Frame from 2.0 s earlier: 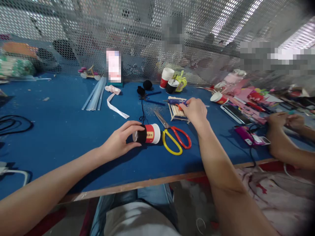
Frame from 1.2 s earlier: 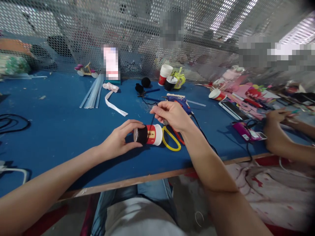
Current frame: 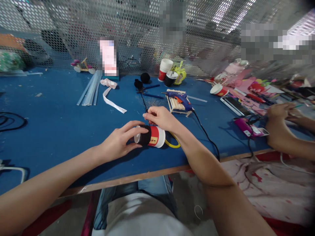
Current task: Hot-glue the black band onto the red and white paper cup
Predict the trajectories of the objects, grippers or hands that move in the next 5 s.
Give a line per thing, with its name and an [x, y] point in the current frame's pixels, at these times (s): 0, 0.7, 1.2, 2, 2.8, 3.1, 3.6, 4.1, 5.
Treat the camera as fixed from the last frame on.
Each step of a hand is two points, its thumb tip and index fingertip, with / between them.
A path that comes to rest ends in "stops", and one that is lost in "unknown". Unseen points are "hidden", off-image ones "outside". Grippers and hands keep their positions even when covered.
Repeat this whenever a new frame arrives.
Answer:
red and white paper cup with black band: [150, 136] [150, 135] [149, 135] [149, 137] [145, 130] [144, 128] stops
blue hot glue gun: [181, 98] [181, 98] [181, 98] [181, 98] [187, 85] [175, 104] [170, 115] [170, 117] [172, 120]
black yarn strand: [148, 115] [147, 114] [147, 114] [139, 105] stops
left hand: [141, 143]/[147, 132] [140, 143]/[146, 129] [142, 143]/[145, 132] [140, 146]/[147, 128] [136, 137]/[143, 124] [135, 134]/[141, 122] [134, 132]/[140, 120] [134, 133]/[140, 120] [136, 136]/[140, 120]
right hand: [142, 115]/[149, 120] [142, 116]/[150, 122] [143, 117]/[151, 122] [177, 85]/[176, 90] [181, 99]/[182, 100] [169, 114]/[169, 117] [165, 123]/[172, 128] [165, 126]/[167, 127] [168, 129]/[168, 130]

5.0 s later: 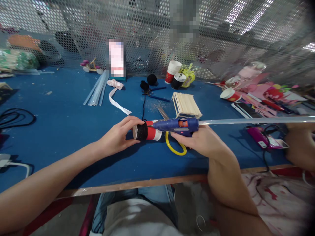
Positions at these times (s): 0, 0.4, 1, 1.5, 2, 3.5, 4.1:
red and white paper cup with black band: [148, 131] [149, 134] [147, 131] [148, 131] [148, 131] [154, 140] [155, 143]
blue hot glue gun: [179, 126] [178, 124] [180, 128] [180, 126] [183, 124] [191, 104] [191, 104]
black yarn strand: [144, 108] [144, 108] [144, 108] [144, 108] [144, 108] [147, 117] [159, 123]
left hand: [139, 140]/[145, 124] [140, 139]/[147, 128] [141, 141]/[143, 123] [140, 141]/[144, 124] [141, 141]/[144, 123] [139, 144]/[151, 137] [145, 153]/[151, 134]
right hand: [174, 135]/[174, 136] [173, 133]/[170, 134] [175, 135]/[175, 139] [176, 134]/[175, 137] [177, 133]/[176, 132] [145, 125]/[146, 131] [158, 115]/[159, 120]

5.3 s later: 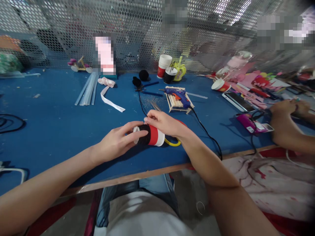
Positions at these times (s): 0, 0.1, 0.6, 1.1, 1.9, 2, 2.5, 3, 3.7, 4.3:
red and white paper cup with black band: [150, 135] [149, 135] [149, 136] [147, 135] [150, 139] [149, 139] [148, 136] [146, 132] [140, 124] [139, 122]
blue hot glue gun: [180, 96] [180, 96] [180, 96] [180, 96] [180, 96] [180, 96] [178, 93] [181, 86] [169, 114] [168, 120]
black yarn strand: [145, 113] [144, 113] [144, 113] [143, 113] [138, 113] [137, 113] [134, 103] stops
left hand: [133, 138]/[146, 134] [133, 137]/[146, 133] [141, 148]/[146, 131] [141, 140]/[140, 125] [142, 147]/[148, 129] [143, 147]/[148, 129] [141, 144]/[144, 127] [140, 140]/[142, 124] [134, 133]/[136, 117] [135, 132]/[135, 115]
right hand: [143, 119]/[147, 122] [144, 119]/[148, 123] [145, 118]/[148, 123] [144, 120]/[149, 124] [138, 121]/[142, 123] [137, 121]/[141, 124] [180, 99]/[183, 98] [178, 99]/[178, 97] [164, 123]/[172, 128] [165, 129]/[168, 132]

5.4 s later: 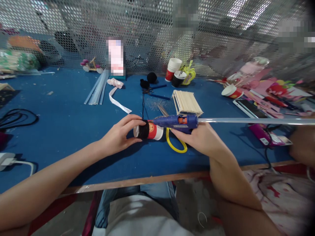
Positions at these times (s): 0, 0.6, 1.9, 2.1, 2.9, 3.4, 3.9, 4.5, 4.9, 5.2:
red and white paper cup with black band: [149, 131] [147, 128] [149, 131] [150, 131] [146, 127] [149, 130] [149, 129] [150, 131] [152, 136] [153, 138]
blue hot glue gun: [179, 122] [178, 125] [179, 121] [179, 121] [180, 126] [180, 121] [195, 90] [190, 100] stops
black yarn strand: [143, 108] [143, 108] [143, 108] [143, 108] [143, 108] [143, 108] [143, 108] [143, 108] [148, 114] [159, 122]
left hand: [141, 138]/[145, 124] [142, 137]/[142, 121] [141, 139]/[146, 127] [142, 138]/[146, 126] [141, 137]/[142, 119] [142, 139]/[144, 124] [142, 138]/[145, 124] [142, 140]/[146, 126] [143, 143]/[150, 132] [145, 146]/[147, 127]
right hand: [176, 129]/[176, 133] [175, 132]/[172, 132] [175, 127]/[173, 131] [175, 128]/[173, 132] [174, 133]/[176, 138] [174, 128]/[177, 132] [188, 98]/[191, 101] [172, 98]/[174, 104] [143, 117]/[146, 122] [158, 107]/[161, 113]

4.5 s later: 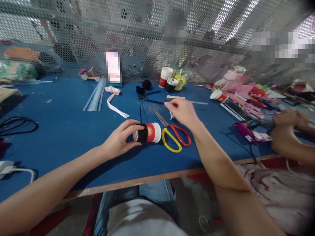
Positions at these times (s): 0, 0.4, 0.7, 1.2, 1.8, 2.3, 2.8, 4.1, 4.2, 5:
red and white paper cup with black band: [147, 133] [149, 137] [150, 139] [153, 143] [153, 143] [153, 142] [152, 140] [150, 141] [151, 140] [146, 133]
blue hot glue gun: [170, 102] [170, 102] [170, 102] [170, 102] [170, 102] [170, 102] [170, 102] [170, 102] [170, 102] [178, 102]
black yarn strand: [140, 112] [144, 117] [154, 123] [152, 122] [149, 121] [148, 119] [148, 119] [141, 119] [141, 119] [144, 110]
left hand: [140, 141]/[143, 128] [141, 145]/[147, 134] [144, 147]/[145, 129] [145, 154]/[148, 135] [143, 150]/[150, 139] [142, 146]/[149, 135] [139, 144]/[148, 133] [143, 148]/[150, 132] [143, 148]/[148, 132] [138, 139]/[142, 125]
right hand: [165, 103]/[168, 108] [141, 120]/[143, 125] [154, 110]/[156, 116] [148, 116]/[152, 121] [145, 125]/[153, 129] [146, 125]/[154, 130] [146, 123]/[154, 128] [135, 114]/[142, 119] [138, 111]/[145, 117] [182, 108]/[183, 106]

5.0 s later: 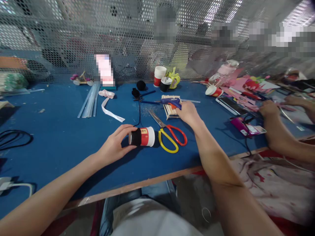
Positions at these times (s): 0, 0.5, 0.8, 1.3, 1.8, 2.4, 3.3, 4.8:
red and white paper cup with black band: [142, 137] [140, 133] [141, 131] [141, 125] [131, 126] [142, 121] stops
blue hot glue gun: [173, 102] [175, 100] [168, 107] [170, 105] [167, 106] [166, 116] [163, 121] [165, 118]
left hand: [135, 144]/[137, 129] [133, 140]/[135, 126] [134, 140]/[136, 125] [138, 132]/[137, 118] [126, 129]/[126, 120] [138, 127]/[139, 114] stops
right hand: [177, 108]/[179, 106] [173, 113]/[173, 109] [168, 121]/[164, 121] [164, 116]/[164, 119] [162, 114]/[163, 117] [163, 123]/[160, 123] [166, 125]/[159, 127] [162, 123]/[162, 124]

